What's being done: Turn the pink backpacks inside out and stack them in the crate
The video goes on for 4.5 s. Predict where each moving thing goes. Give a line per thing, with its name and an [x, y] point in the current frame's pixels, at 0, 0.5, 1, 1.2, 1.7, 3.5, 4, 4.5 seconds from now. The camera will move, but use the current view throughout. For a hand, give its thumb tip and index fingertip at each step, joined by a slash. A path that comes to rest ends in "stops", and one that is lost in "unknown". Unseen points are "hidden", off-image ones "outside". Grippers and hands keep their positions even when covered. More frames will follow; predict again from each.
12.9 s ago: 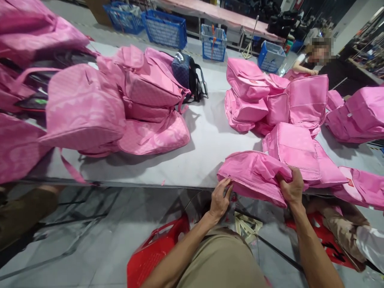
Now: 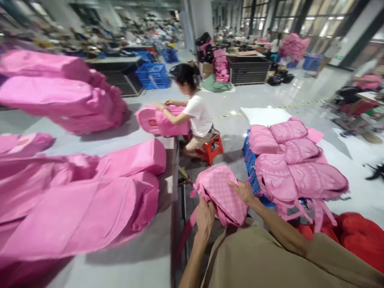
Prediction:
pink backpack: [220, 194] [265, 174] [319, 151] [281, 174] [275, 177] hidden hidden hidden
pink backpack: [81, 214] [81, 214] [81, 214] [81, 214] [81, 214] [91, 241] outside hidden

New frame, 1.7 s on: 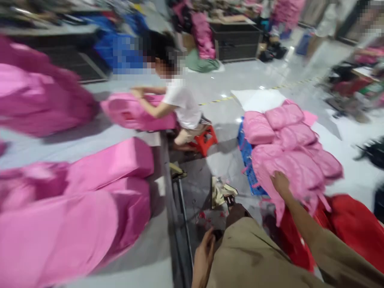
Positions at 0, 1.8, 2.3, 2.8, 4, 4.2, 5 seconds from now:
pink backpack: [69, 230] [81, 252] outside outside hidden hidden hidden
left hand: [213, 236]/[215, 228] outside outside unknown
right hand: [273, 175]/[274, 174] [119, 241]/[123, 231] unknown

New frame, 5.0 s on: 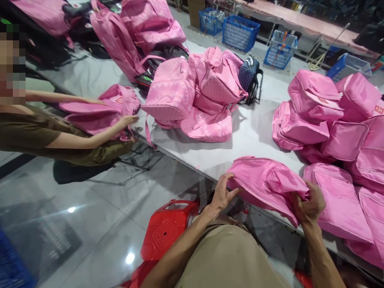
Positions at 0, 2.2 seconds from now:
pink backpack: [267, 186] [257, 182]
left hand: [241, 189]/[235, 177] [249, 214]/[259, 209]
right hand: [292, 188]/[300, 182] [280, 163]/[284, 161]

